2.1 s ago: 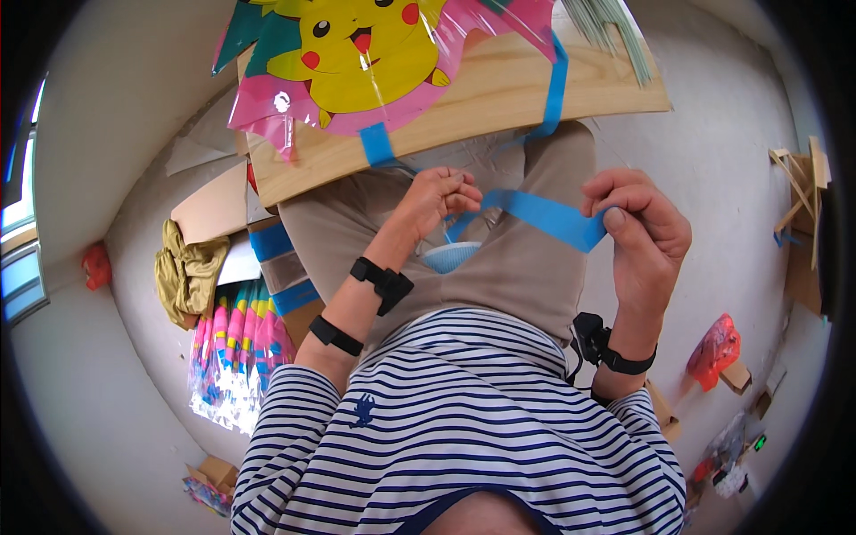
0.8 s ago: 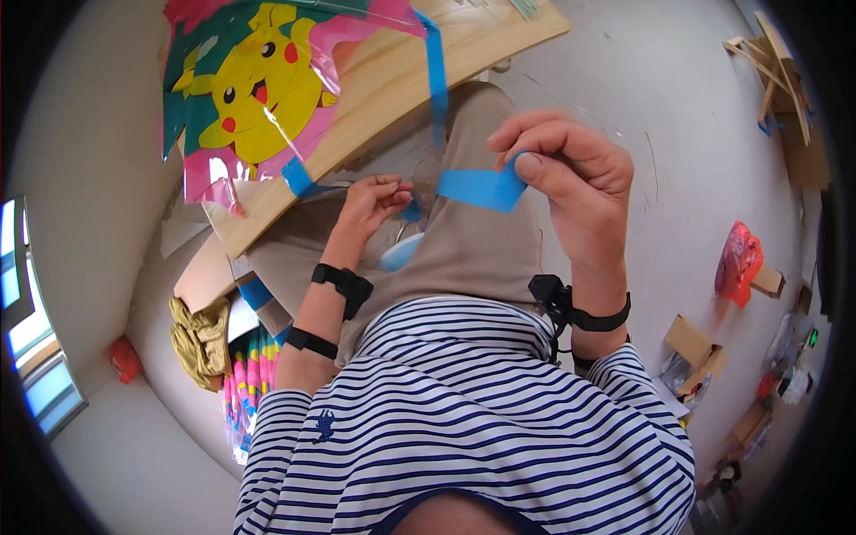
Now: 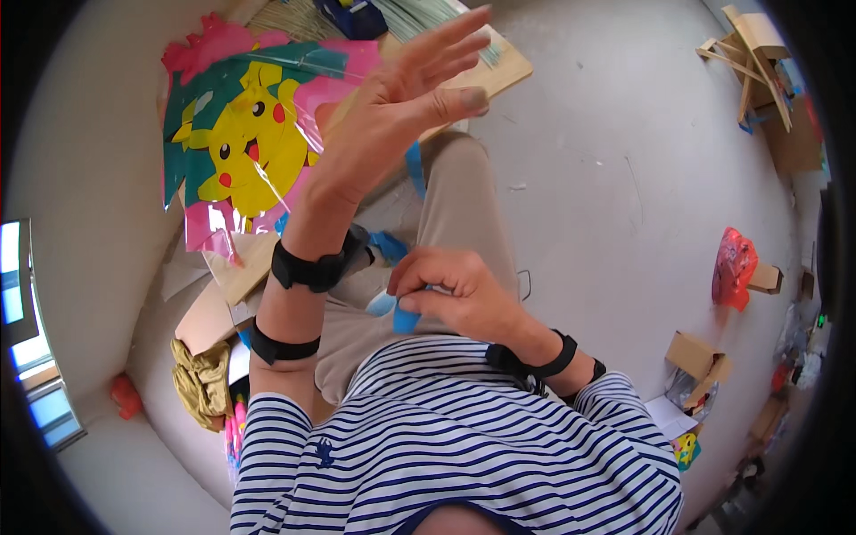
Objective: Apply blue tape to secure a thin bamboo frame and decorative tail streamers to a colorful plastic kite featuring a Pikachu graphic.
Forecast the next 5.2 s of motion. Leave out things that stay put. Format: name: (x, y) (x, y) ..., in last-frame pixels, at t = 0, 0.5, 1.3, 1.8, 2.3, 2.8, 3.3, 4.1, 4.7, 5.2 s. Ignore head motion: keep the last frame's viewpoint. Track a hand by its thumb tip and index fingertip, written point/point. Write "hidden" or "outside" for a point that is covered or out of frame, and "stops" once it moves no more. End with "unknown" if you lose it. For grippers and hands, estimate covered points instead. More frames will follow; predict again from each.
blue plastic tail streamer: (407, 317) (376, 248) (329, 217) (315, 205) stops
left hand: (468, 98)/(465, 36) (322, 244)/(330, 246) (297, 232)/(287, 224) (333, 240)/(320, 212) (333, 239)/(320, 211) (331, 240)/(320, 210) (333, 237)/(320, 211) (338, 236)/(321, 211) stops
right hand: (410, 304)/(408, 301) (370, 224)/(370, 225) (334, 231)/(336, 238) (339, 229)/(336, 231) (338, 231)/(333, 231) (339, 232)/(335, 233) (340, 232)/(336, 233) (339, 230)/(336, 232) (348, 234)/(348, 236) (328, 191)/(331, 188)

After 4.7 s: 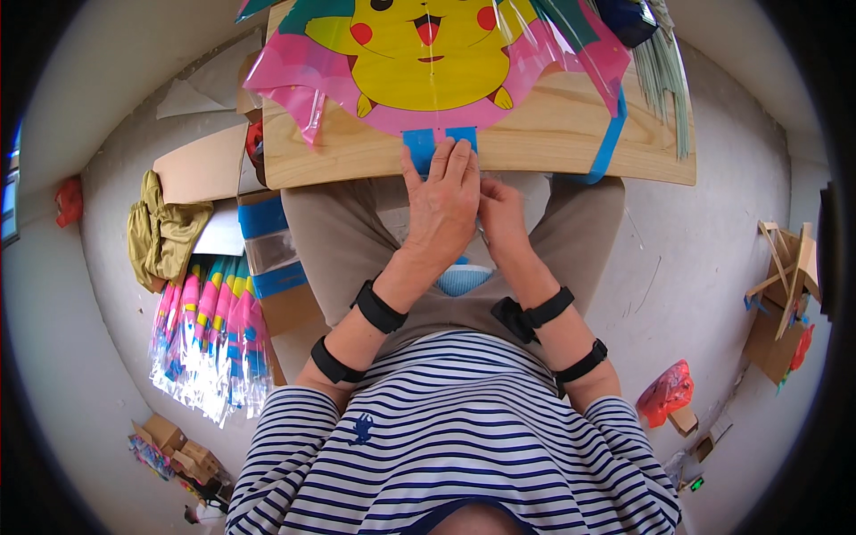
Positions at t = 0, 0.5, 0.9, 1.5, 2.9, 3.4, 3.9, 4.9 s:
right hand: (467, 191)/(463, 191) (492, 142)/(496, 141) (485, 136)/(489, 134) (475, 131)/(488, 131) (485, 125)/(494, 126) (642, 12)/(641, 18) (643, 22)/(641, 24) (637, 39)/(634, 41)

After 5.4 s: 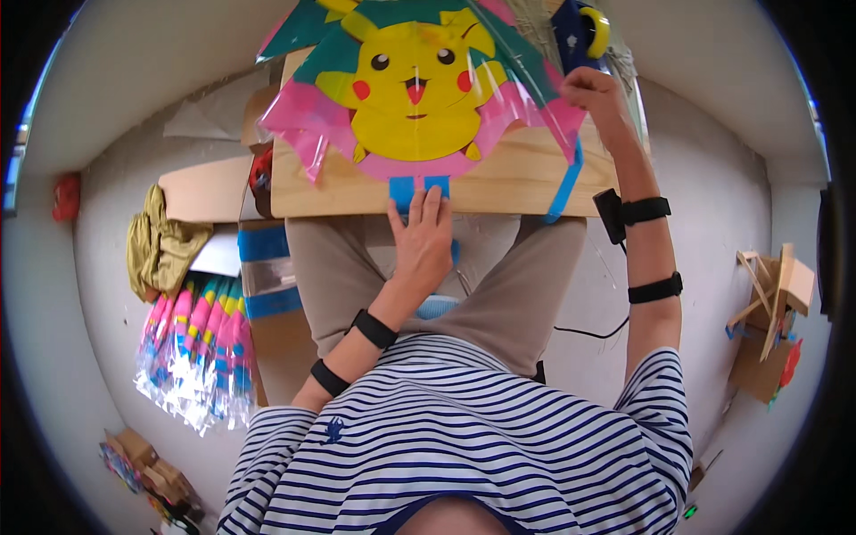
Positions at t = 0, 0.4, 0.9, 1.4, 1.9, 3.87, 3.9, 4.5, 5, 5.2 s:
piece of clear tape: (559, 94) (429, 157) (421, 171) (425, 172) (427, 173) (437, 171) (438, 171) hidden hidden hidden
right hand: (563, 90)/(563, 93) (446, 154)/(446, 152) (436, 163)/(434, 162) (438, 161)/(436, 163) (438, 161)/(436, 162) (433, 161)/(443, 154) (433, 161)/(443, 154) (614, 78)/(619, 79) (606, 64)/(606, 69) (603, 81)/(601, 81)

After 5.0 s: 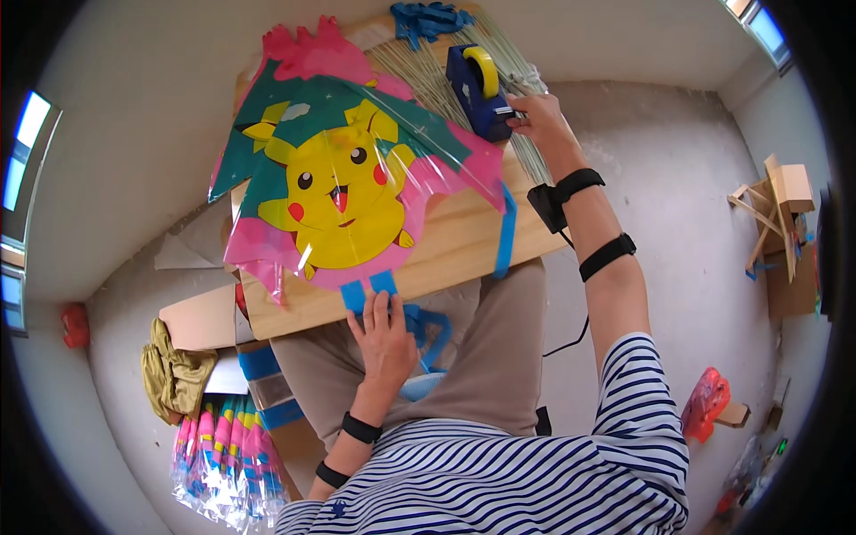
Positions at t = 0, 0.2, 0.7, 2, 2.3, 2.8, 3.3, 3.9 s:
piece of clear tape: hidden (504, 120) (503, 122) (418, 220) (373, 261) (371, 268) stops
right hand: (507, 96)/(510, 101) (510, 115)/(509, 116) (510, 119)/(509, 123) (425, 223)/(430, 214) (395, 251)/(394, 252) (384, 259)/(382, 260) stops

